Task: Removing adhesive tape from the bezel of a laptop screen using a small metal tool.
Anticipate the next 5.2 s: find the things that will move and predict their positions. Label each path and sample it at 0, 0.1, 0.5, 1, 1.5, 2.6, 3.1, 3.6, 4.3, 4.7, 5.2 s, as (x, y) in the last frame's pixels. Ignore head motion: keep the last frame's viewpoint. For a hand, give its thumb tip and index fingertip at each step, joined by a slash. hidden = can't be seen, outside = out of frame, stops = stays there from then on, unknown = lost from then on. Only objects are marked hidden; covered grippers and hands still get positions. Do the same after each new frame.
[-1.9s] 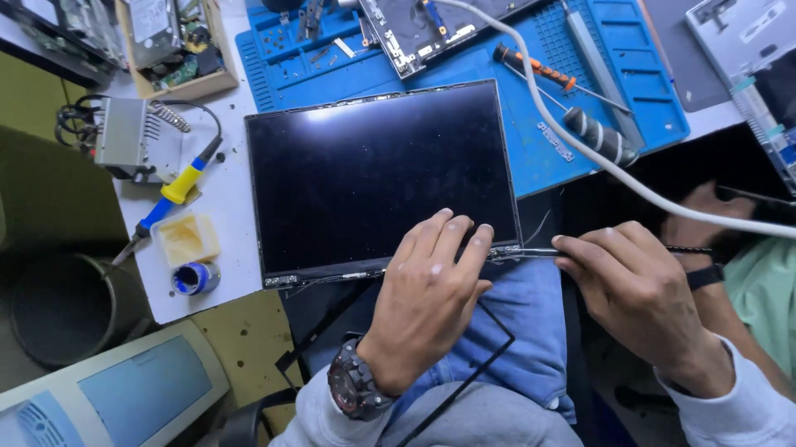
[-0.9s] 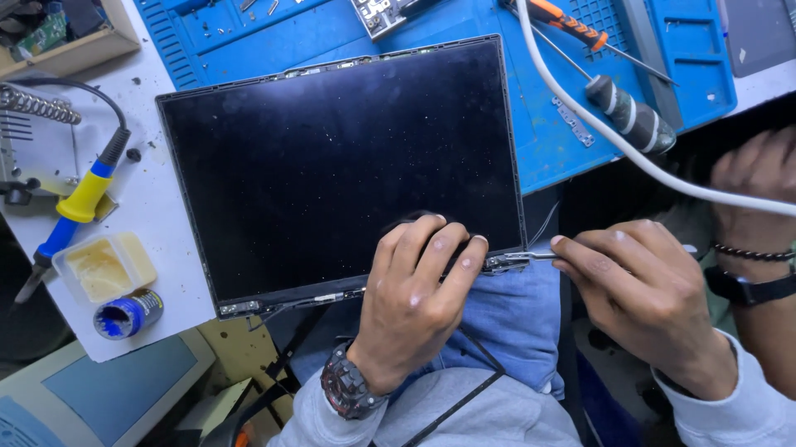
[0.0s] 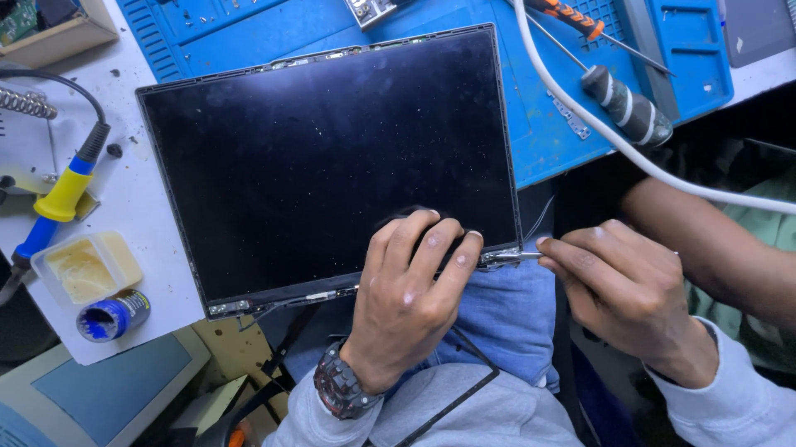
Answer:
metal tweezers: (539, 255) (534, 254) (549, 262) (539, 250) (534, 251) (526, 249) (527, 248) (528, 242) (523, 247) (527, 255) (532, 250)
left hand: (459, 239)/(474, 237) (459, 239)/(473, 236) (460, 239)/(474, 234) (456, 236)/(470, 234) (459, 238)/(471, 235) (461, 235)/(473, 235) (461, 235)/(473, 235) (461, 236)/(472, 235) (465, 251)/(460, 269) stops
right hand: (542, 254)/(542, 246) (540, 255)/(536, 243) (552, 260)/(551, 234) (550, 252)/(542, 237) (542, 246)/(540, 242) (530, 252)/(536, 245) (535, 242)/(538, 240) (530, 245)/(531, 229) (534, 251)/(536, 239) (536, 253)/(534, 247) (540, 243)/(538, 237)

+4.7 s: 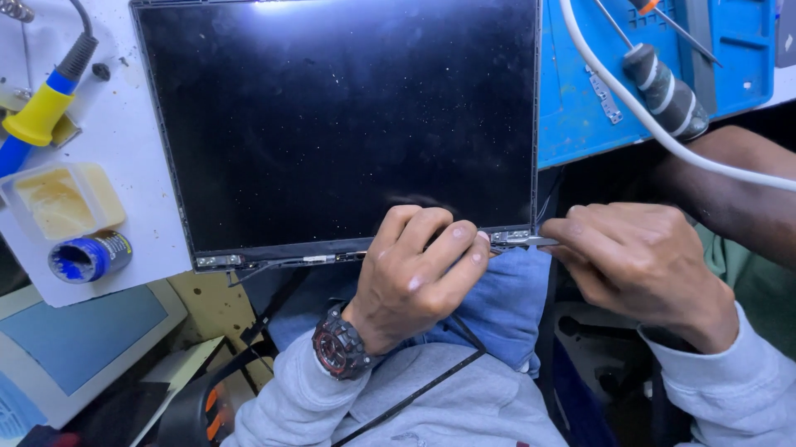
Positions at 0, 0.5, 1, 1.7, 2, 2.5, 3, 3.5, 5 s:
left hand: (485, 223)/(477, 246) (487, 228)/(476, 244) (481, 226)/(473, 245) (477, 221)/(472, 246) (479, 222)/(475, 242) (477, 223)/(475, 245) (476, 222)/(473, 245) (477, 221)/(475, 244) (466, 222)/(464, 251)
right hand: (551, 239)/(549, 233) (558, 229)/(556, 223) (548, 232)/(552, 226) (549, 240)/(544, 231) (549, 239)/(545, 227) (551, 229)/(551, 226) (541, 239)/(538, 231) (531, 249)/(544, 223) (542, 245)/(543, 231)

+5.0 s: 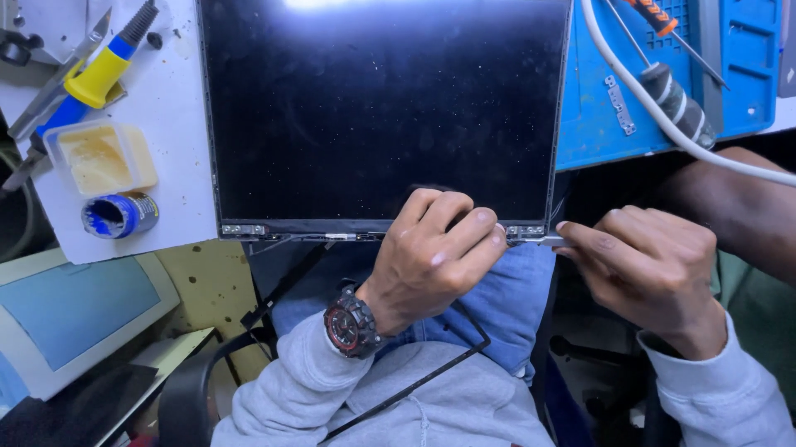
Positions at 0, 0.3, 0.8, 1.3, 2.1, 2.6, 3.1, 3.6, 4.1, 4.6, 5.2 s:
metal tweezers: (552, 241) (550, 238) (554, 227) (552, 238) (552, 241) (560, 236) (554, 256) (550, 241) (553, 234) (547, 262) (552, 243)
left hand: (493, 207)/(487, 236) (493, 206)/(488, 236) (497, 210)/(488, 239) (495, 208)/(489, 235) (521, 221)/(517, 237) (514, 218)/(527, 219) (511, 217)/(506, 237) (513, 216)/(514, 240) (513, 217)/(530, 221) (519, 220)/(520, 233) (516, 219)/(515, 237)
right hand: (558, 241)/(560, 227) (554, 244)/(559, 230) (565, 224)/(570, 223) (562, 239)/(564, 234) (557, 250)/(566, 239) (556, 242)/(565, 228) (553, 263)/(569, 255) (580, 223)/(562, 235) (564, 233)/(564, 225) (553, 269)/(557, 255) (558, 239)/(564, 232)

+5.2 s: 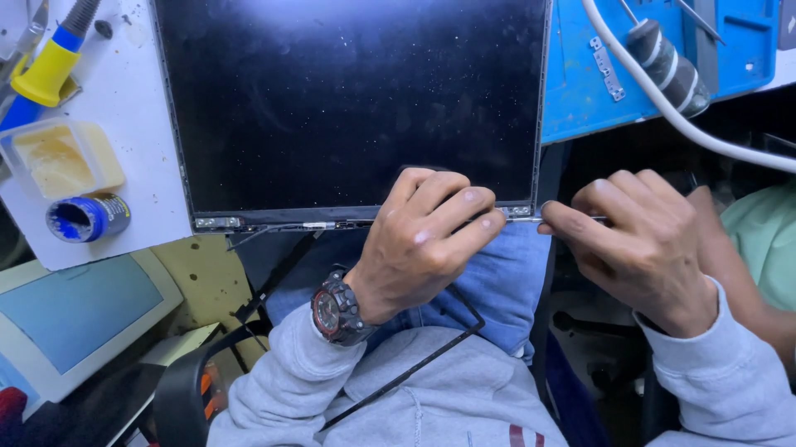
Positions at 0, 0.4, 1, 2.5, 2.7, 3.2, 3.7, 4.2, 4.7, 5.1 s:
metal tweezers: (536, 220) (533, 213) (533, 250) (537, 240) (531, 251) (538, 229) (538, 221) (535, 218) (534, 243) (536, 223)
left hand: (494, 197)/(494, 216) (491, 199)/(503, 206) (491, 196)/(504, 199) (486, 199)/(501, 204) (494, 199)/(501, 207) (498, 207)/(498, 227) (503, 213)/(499, 208) (489, 197)/(506, 198) (489, 198)/(499, 204) (489, 201)/(500, 204)
right hand: (542, 215)/(548, 208) (557, 202)/(547, 211) (536, 257)/(543, 237) (536, 241)/(550, 227) (542, 249)/(542, 239) (542, 236)/(546, 220) (546, 224)/(554, 209) (540, 224)/(550, 216) (539, 248)/(550, 238) (539, 226)/(547, 210)

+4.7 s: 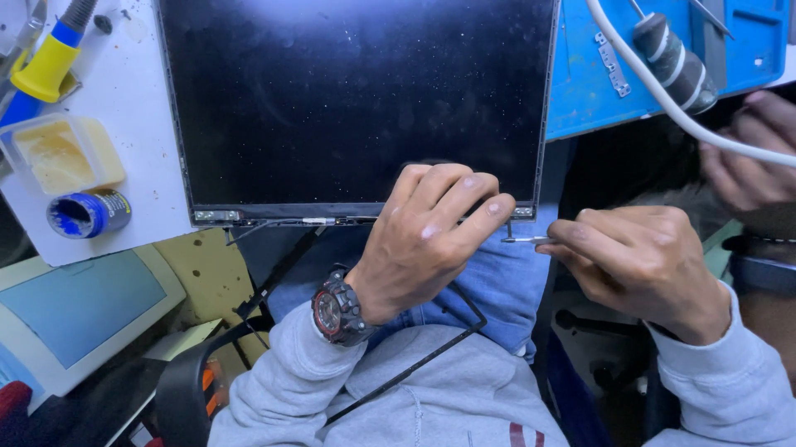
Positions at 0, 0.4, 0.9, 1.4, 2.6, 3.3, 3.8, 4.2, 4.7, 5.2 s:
metal tweezers: (539, 241) (541, 220) (540, 214) (541, 256) (543, 227) (546, 235) (537, 244) (551, 230) (549, 222) (547, 228)
right hand: (544, 246)/(555, 235) (544, 223)/(553, 208) (545, 215)/(557, 206) (557, 245)/(554, 248) (556, 221)/(555, 219) (576, 224)/(564, 225) (551, 238)/(550, 242) (558, 225)/(561, 217) (549, 226)/(558, 206) (554, 234)/(562, 224)

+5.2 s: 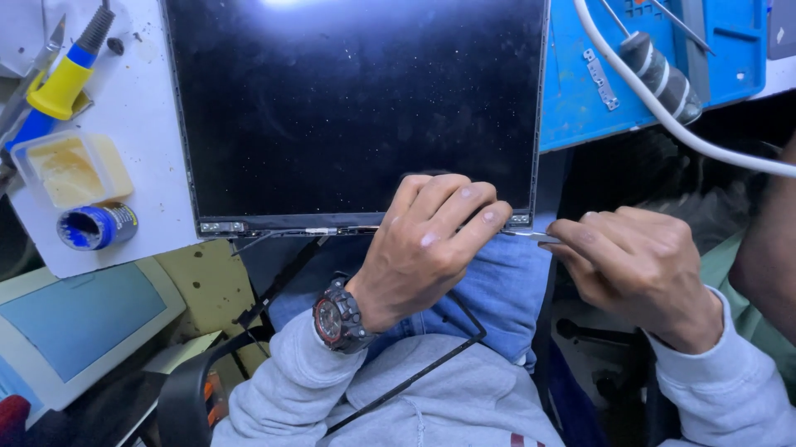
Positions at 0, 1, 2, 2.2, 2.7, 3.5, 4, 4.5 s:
metal tweezers: (541, 237) (536, 231) (543, 261) (535, 249) (533, 237) (539, 276) (537, 240) (538, 232)
right hand: (547, 243)/(555, 233) (569, 212)/(548, 223) (550, 255)/(547, 247) (550, 243)/(551, 249) (551, 229)/(548, 233) (558, 266)/(552, 271) (552, 233)/(549, 231) (546, 229)/(547, 221)

